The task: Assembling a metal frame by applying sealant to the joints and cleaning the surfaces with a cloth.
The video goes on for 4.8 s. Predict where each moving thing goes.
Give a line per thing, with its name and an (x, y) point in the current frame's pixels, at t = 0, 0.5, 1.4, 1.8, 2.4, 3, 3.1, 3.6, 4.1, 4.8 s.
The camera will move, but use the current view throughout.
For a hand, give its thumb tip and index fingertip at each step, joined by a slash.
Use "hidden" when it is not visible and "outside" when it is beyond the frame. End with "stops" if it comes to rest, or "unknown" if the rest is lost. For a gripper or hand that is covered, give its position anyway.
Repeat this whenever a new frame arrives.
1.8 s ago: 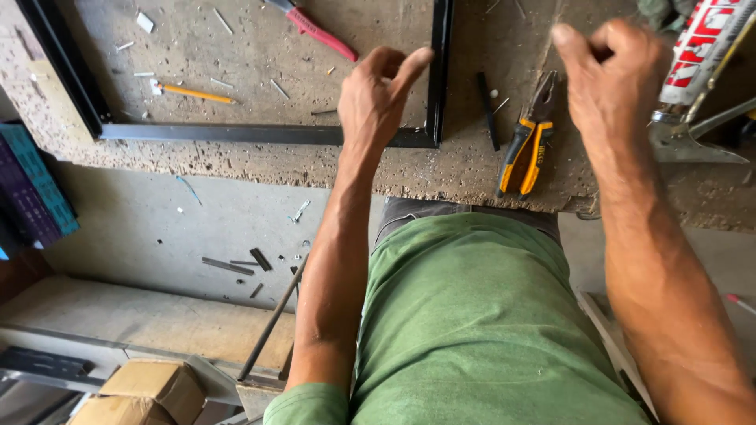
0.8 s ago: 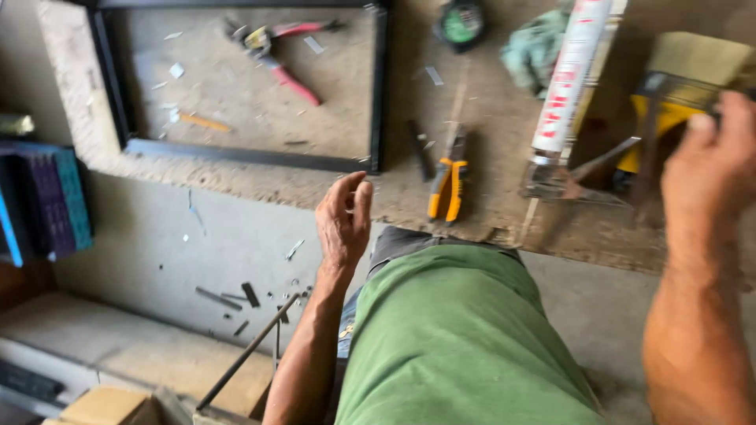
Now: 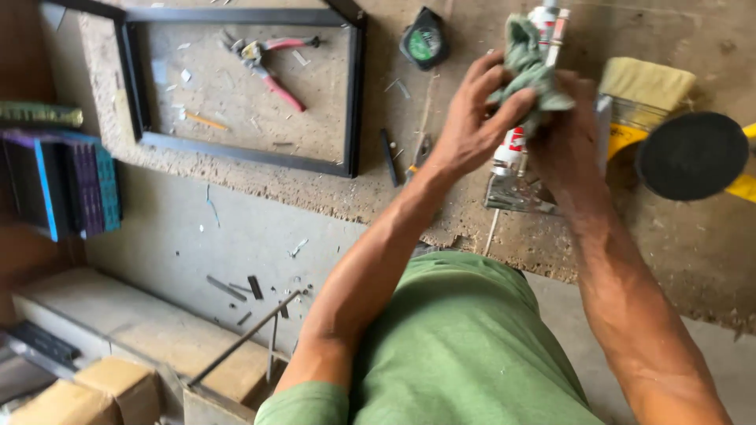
green cloth rag: (528, 71) (526, 88) (180, 150) (92, 184) (145, 147) (121, 164) (143, 150) (112, 164) (128, 155) (138, 166)
left hand: (526, 93)/(521, 76) (526, 98)/(519, 78) (155, 163)/(162, 153) (74, 187)/(82, 181) (128, 143)/(134, 142) (113, 158)/(131, 164) (137, 162)/(140, 151) (86, 156)/(106, 162) (104, 146)/(123, 153) (116, 161)/(135, 158)
right hand: (553, 86)/(551, 75) (520, 118)/(521, 83) (343, 182)/(353, 155) (164, 185)/(154, 170) (161, 168)/(160, 156) (140, 198)/(121, 173) (132, 190)/(126, 165) (259, 212)/(263, 201) (313, 233)/(313, 220) (433, 221)/(432, 211)

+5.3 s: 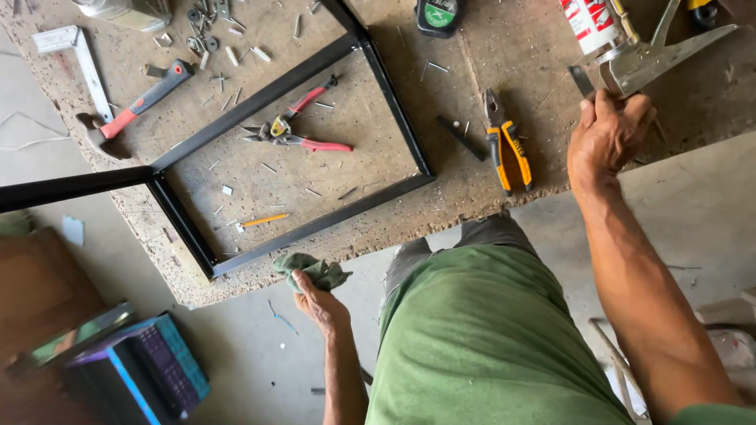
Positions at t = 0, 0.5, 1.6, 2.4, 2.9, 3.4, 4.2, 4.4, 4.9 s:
green cloth rag: (311, 270) (354, 241) (376, 180) (427, 187) (427, 188) (425, 189) (421, 188) (419, 186) hidden
flat metal scraper blade: (582, 83) (589, 90) (476, 119) (448, 177) (444, 185) (438, 183) (430, 166) (428, 160) (420, 144)
left hand: (296, 275)/(311, 269) (348, 242)/(346, 236) (388, 172)/(381, 163) (433, 191)/(424, 151) (434, 193)/(429, 154) (432, 192)/(427, 155) (427, 189)/(427, 155) (428, 186)/(427, 154) (424, 190)/(423, 165)
right hand: (588, 107)/(597, 100) (597, 108)/(607, 106) (482, 141)/(478, 147) (452, 189)/(447, 195) (448, 198)/(444, 203) (443, 197)/(439, 202) (434, 178)/(429, 184) (432, 173)/(427, 178) (424, 159)/(418, 163)

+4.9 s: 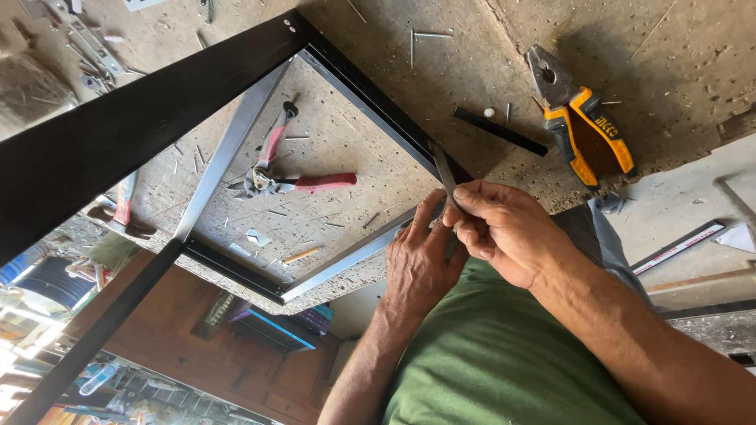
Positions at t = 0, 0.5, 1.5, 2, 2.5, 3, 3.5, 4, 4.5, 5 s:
green cloth rag: hidden hidden hidden hidden hidden hidden (454, 224) (455, 228) (450, 239) (416, 201)
flat metal scraper blade: (444, 170) (426, 154) (397, 122) (380, 109) (364, 95) (347, 77) (334, 65) (327, 63) (400, 69) (467, 199)
left hand: (467, 235)/(457, 198) (469, 235)/(456, 214) (466, 234)/(454, 215) (464, 233)/(456, 209) (462, 231)/(456, 204) (461, 232)/(456, 197) (460, 231)/(453, 192) (459, 231)/(453, 190) (456, 233)/(442, 197) (401, 224)/(389, 183)
right hand: (456, 191)/(450, 200) (441, 177)/(437, 187) (413, 141)/(410, 152) (395, 129)/(394, 139) (380, 114)/(378, 126) (362, 99)/(360, 110) (352, 87)/(352, 99) (344, 82)/(343, 93) (403, 65)/(393, 72) (504, 229)/(506, 221)

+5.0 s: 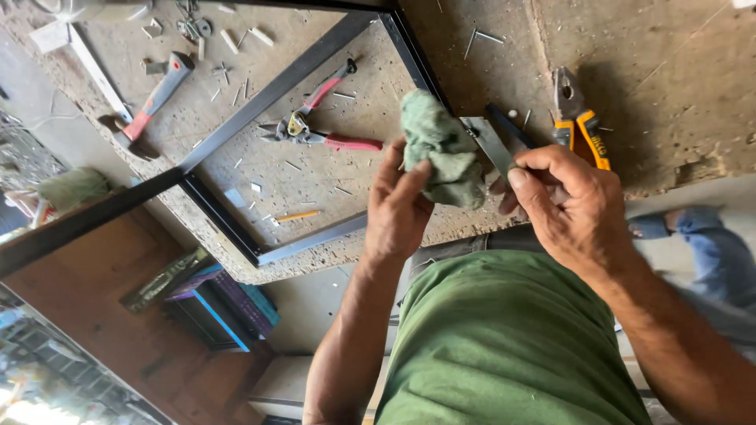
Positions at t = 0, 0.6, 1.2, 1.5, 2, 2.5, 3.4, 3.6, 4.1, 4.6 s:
green cloth rag: (441, 151) (506, 183) (419, 150) (559, 194) (355, 243) (428, 242) (480, 226) (472, 231) (454, 248) (470, 249)
flat metal scraper blade: (491, 145) (553, 195) (616, 206) (615, 213) (648, 195) (637, 167) (492, 187) (489, 189) (540, 170) (508, 133)
left hand: (424, 165)/(420, 133) (495, 202)/(480, 147) (417, 152)/(397, 132) (555, 210)/(532, 165) (353, 245)/(344, 233) (417, 230)/(409, 221) (488, 219)/(468, 183) (480, 222)/(459, 188) (469, 240)/(438, 210) (469, 246)/(472, 216)
right hand: (515, 173)/(517, 171) (571, 210)/(558, 198) (660, 241)/(644, 225) (615, 221)/(610, 205) (674, 216)/(665, 213) (652, 199)/(646, 199) (501, 211)/(496, 218) (498, 211)/(492, 219) (550, 203)/(549, 203) (528, 150)/(537, 140)

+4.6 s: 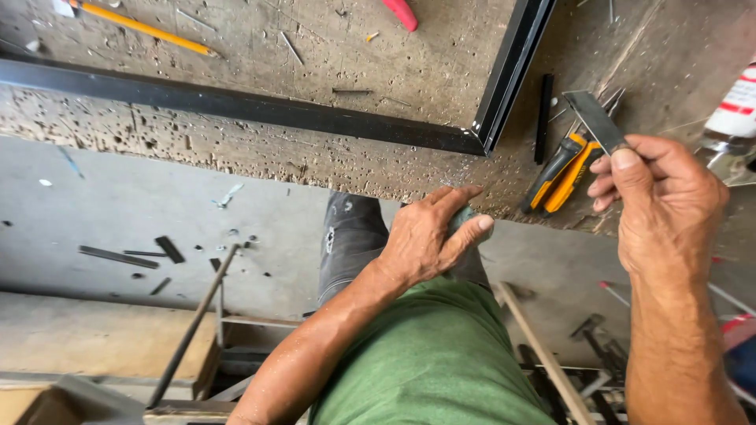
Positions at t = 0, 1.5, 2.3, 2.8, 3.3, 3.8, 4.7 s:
green cloth rag: (469, 224) (493, 207) (506, 206) stops
flat metal scraper blade: (597, 122) (552, 84) (575, 134) (556, 134) (576, 141) (576, 137) (564, 143)
left hand: (486, 223)/(479, 187) (498, 154)/(475, 202) (515, 160)/(510, 185) (515, 156)/(512, 180) (511, 160)/(501, 196) (508, 163)/(503, 187) (504, 174)/(496, 171)
right hand: (618, 151)/(619, 146) (583, 107)/(578, 120) (587, 158)/(579, 160) (567, 160)/(562, 160) (588, 173)/(588, 167) (588, 162)/(582, 158) (574, 162)/(568, 159)

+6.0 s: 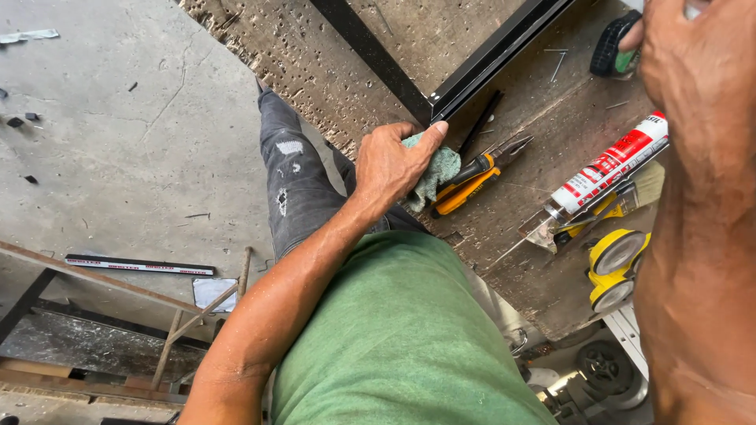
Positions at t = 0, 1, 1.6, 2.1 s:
flat metal scraper blade: (634, 5) (609, 3) (553, 28) (500, 61)
left hand: (442, 124)/(410, 163) (438, 118)/(427, 151) (438, 116)/(420, 157) (437, 116)/(425, 131)
right hand: (672, 6)/(628, 50) (650, 8)/(620, 36) (581, 29)/(569, 61) (533, 68)/(508, 100)

